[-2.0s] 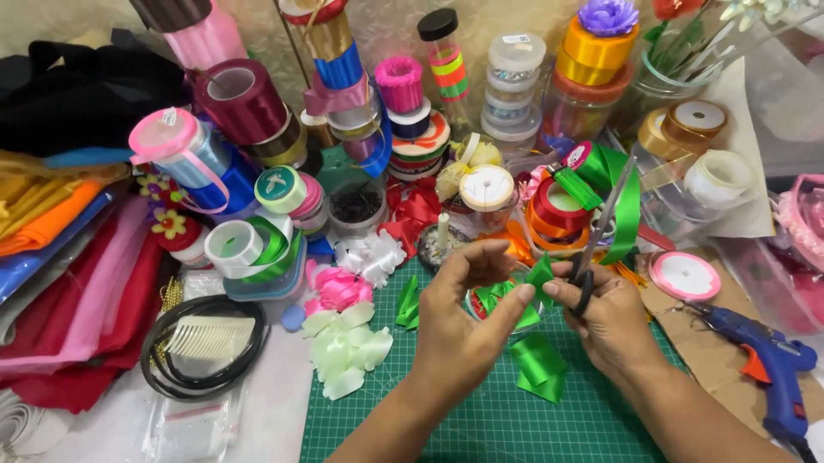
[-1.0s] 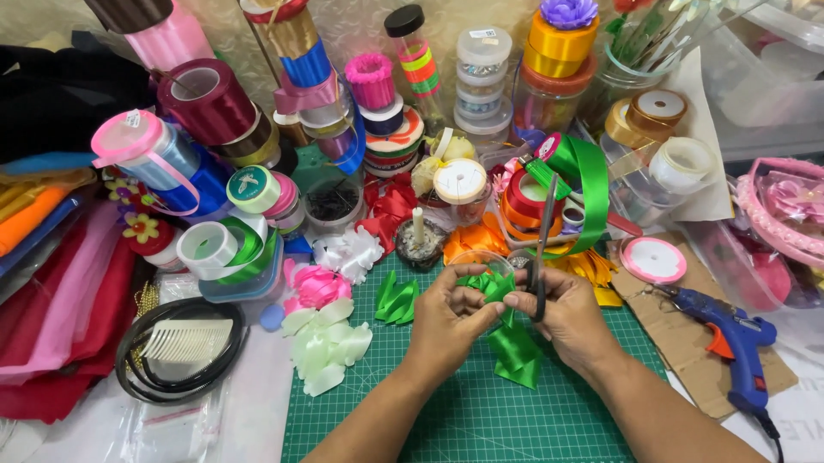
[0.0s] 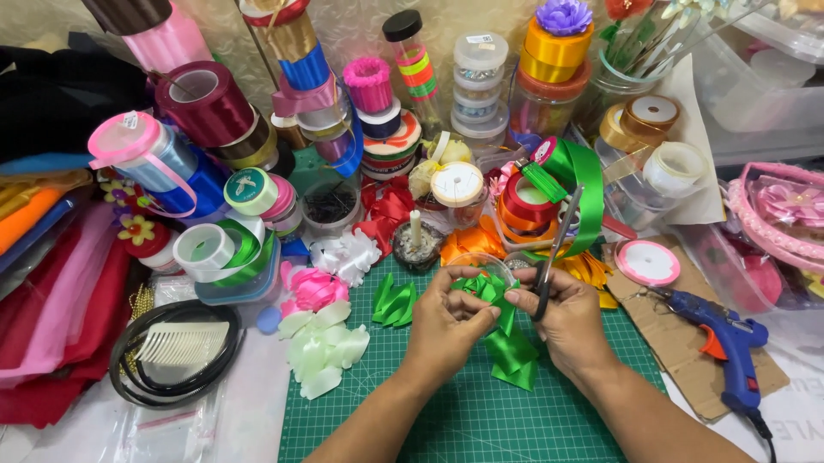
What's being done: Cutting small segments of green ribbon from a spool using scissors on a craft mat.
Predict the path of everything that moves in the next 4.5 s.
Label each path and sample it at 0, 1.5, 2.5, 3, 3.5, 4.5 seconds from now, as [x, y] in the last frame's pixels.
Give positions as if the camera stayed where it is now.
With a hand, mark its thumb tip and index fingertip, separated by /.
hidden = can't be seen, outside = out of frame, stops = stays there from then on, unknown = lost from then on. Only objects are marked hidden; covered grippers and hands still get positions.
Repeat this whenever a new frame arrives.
black-handled scissors: [552, 255] [526, 259] [524, 264] [567, 286] [542, 279] [528, 265]
green ribbon piece, leaf-shaped: [502, 306] [493, 311] [485, 287] [518, 333] [503, 332] [496, 311]
left hand: [498, 310]/[480, 278] [486, 305]/[468, 266] [476, 291]/[451, 254] [508, 343]/[510, 292] [498, 327]/[492, 275] [498, 319]/[483, 285]
right hand: [508, 294]/[515, 275] [492, 305]/[503, 286] [493, 310]/[498, 289] [523, 328]/[506, 302] [508, 331]/[503, 308] [506, 316]/[505, 296]

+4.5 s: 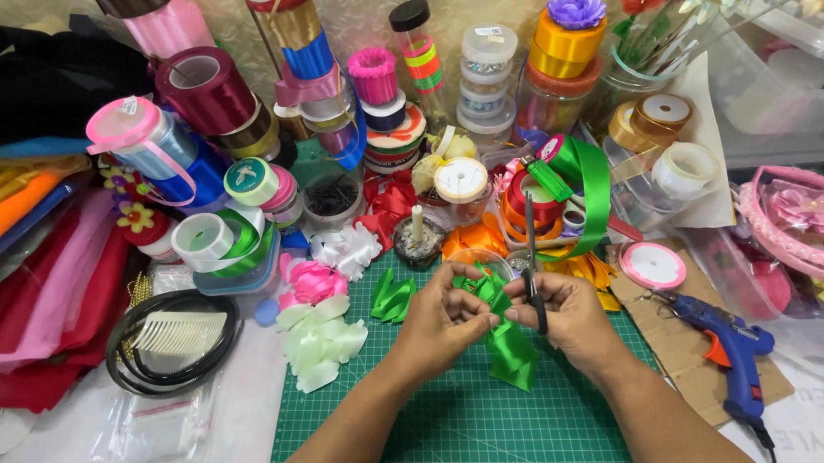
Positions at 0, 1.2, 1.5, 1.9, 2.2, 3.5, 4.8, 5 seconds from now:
black-handled scissors: [532, 264] [470, 316] [465, 317] [465, 317] [463, 314] [468, 312] [474, 311] [478, 313]
green ribbon piece, leaf-shaped: [497, 309] [426, 251] [423, 257] [424, 258] [423, 257] [421, 249] [436, 258] [443, 263]
left hand: [499, 317]/[484, 282] [428, 266]/[392, 244] [425, 270]/[385, 252] [426, 271]/[386, 254] [426, 270]/[385, 253] [416, 259]/[378, 239] [425, 258]/[387, 232] [432, 261]/[395, 235]
right hand: [507, 315]/[507, 294] [458, 369]/[480, 350] [450, 367]/[478, 352] [449, 364]/[477, 351] [448, 362]/[482, 353] [461, 355]/[474, 353] [468, 350]/[487, 351] [471, 357]/[489, 352]

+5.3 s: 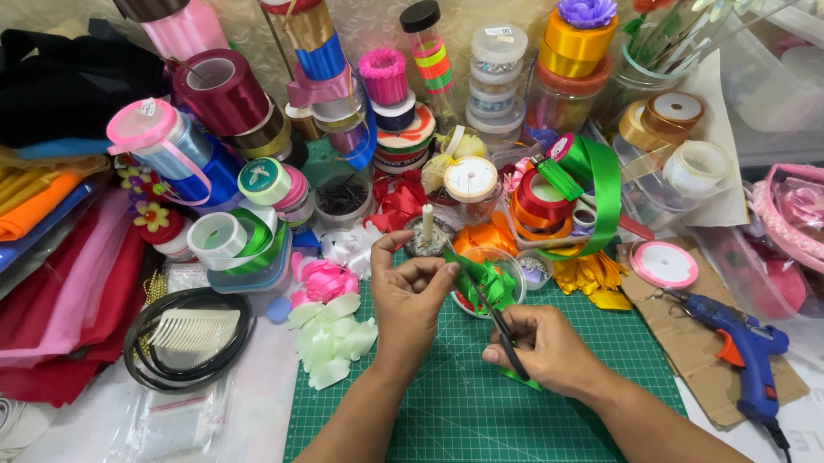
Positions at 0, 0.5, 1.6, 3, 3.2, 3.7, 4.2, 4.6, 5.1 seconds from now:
black-handled scissors: [491, 314] [494, 314] [511, 324] [540, 315] [547, 281] [560, 279] [565, 281] [561, 282] [510, 325]
green ribbon piece, leaf-shaped: [461, 268] [465, 273] [477, 284] [474, 279] [495, 294] [502, 295] [509, 297] [506, 296] [466, 270]
left hand: [454, 267]/[416, 239] [461, 271]/[425, 243] [473, 279]/[448, 246] [467, 270]/[435, 246] [485, 284]/[454, 260] [495, 292]/[467, 264] [509, 304]/[477, 265] [500, 297]/[467, 261] [472, 278]/[433, 241]
right hand: [481, 355]/[498, 349] [484, 351]/[498, 349] [509, 369]/[530, 373] [512, 346]/[525, 325] [499, 327]/[513, 301] [508, 315]/[521, 310] [514, 316]/[524, 306] [512, 317]/[523, 311] [495, 371]/[498, 346]

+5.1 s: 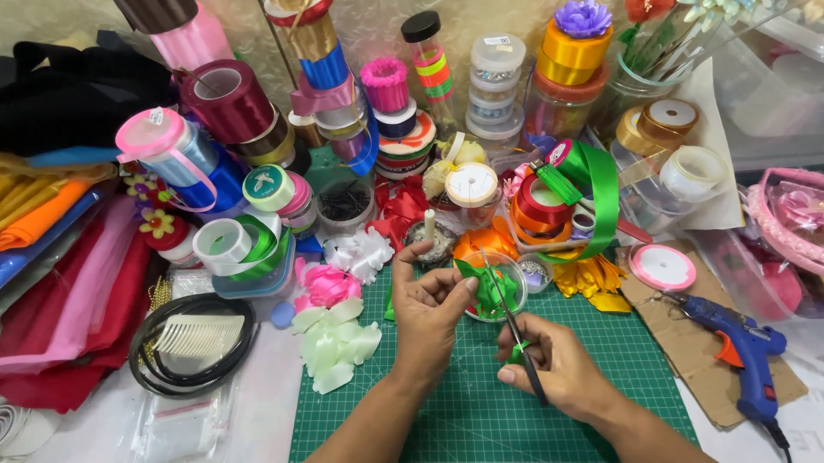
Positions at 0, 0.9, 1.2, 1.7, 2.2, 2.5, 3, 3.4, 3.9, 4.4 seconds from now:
right hand: [497, 373]/[501, 349] [496, 366]/[519, 361] [496, 364]/[518, 361] [497, 359]/[512, 359] [502, 354]/[522, 360] [501, 362]/[527, 359] [504, 362]/[539, 360] [503, 359]/[534, 361] [504, 356]/[534, 360] [505, 362]/[528, 354]

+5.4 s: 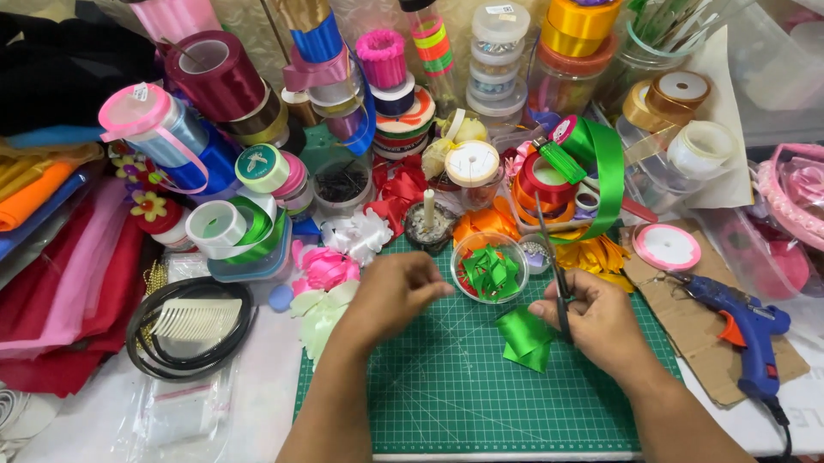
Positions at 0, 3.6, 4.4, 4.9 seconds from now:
black-handled scissors: [555, 268] [586, 225] [570, 244] [581, 268]
green ribbon piece, square: [521, 329] [525, 274] [524, 271] [527, 265]
left hand: [450, 294]/[441, 288] [530, 230]/[530, 208] [516, 265]/[517, 249] [521, 272]/[513, 242]
right hand: [537, 310]/[550, 302] [543, 268]/[550, 266] [520, 278]/[539, 240] [541, 262]/[553, 246]

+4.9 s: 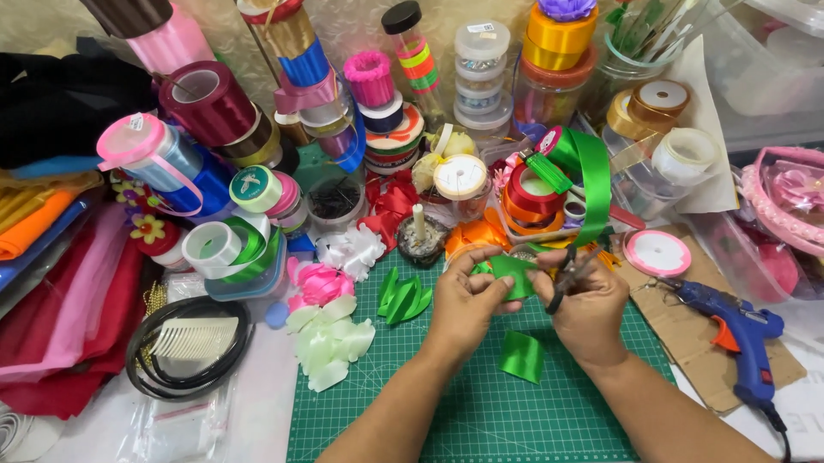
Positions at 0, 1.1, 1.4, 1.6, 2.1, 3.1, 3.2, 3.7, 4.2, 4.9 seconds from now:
black-handled scissors: [566, 277] [523, 333] [534, 319] [565, 255] [537, 249] [542, 251] [544, 248] [552, 246] [561, 243] [561, 242]
green ribbon piece, square: [511, 275] [491, 278] [492, 275] [498, 277] [498, 286] [501, 280] [502, 283] [512, 290] stops
left hand: [509, 282]/[501, 252] [475, 272]/[477, 240] [498, 296]/[477, 237] [496, 293]/[473, 229] [497, 299]/[473, 222] [496, 286]/[463, 223] [499, 290]/[470, 224] [509, 299]/[489, 236] [511, 311]/[500, 245] [506, 299]/[495, 237]
right hand: [527, 271]/[538, 255] [507, 302]/[508, 297] [505, 303]/[507, 294] [512, 280]/[516, 265] [506, 296]/[511, 277] [509, 295]/[516, 276] [507, 296]/[514, 273] [515, 289]/[524, 271] stops

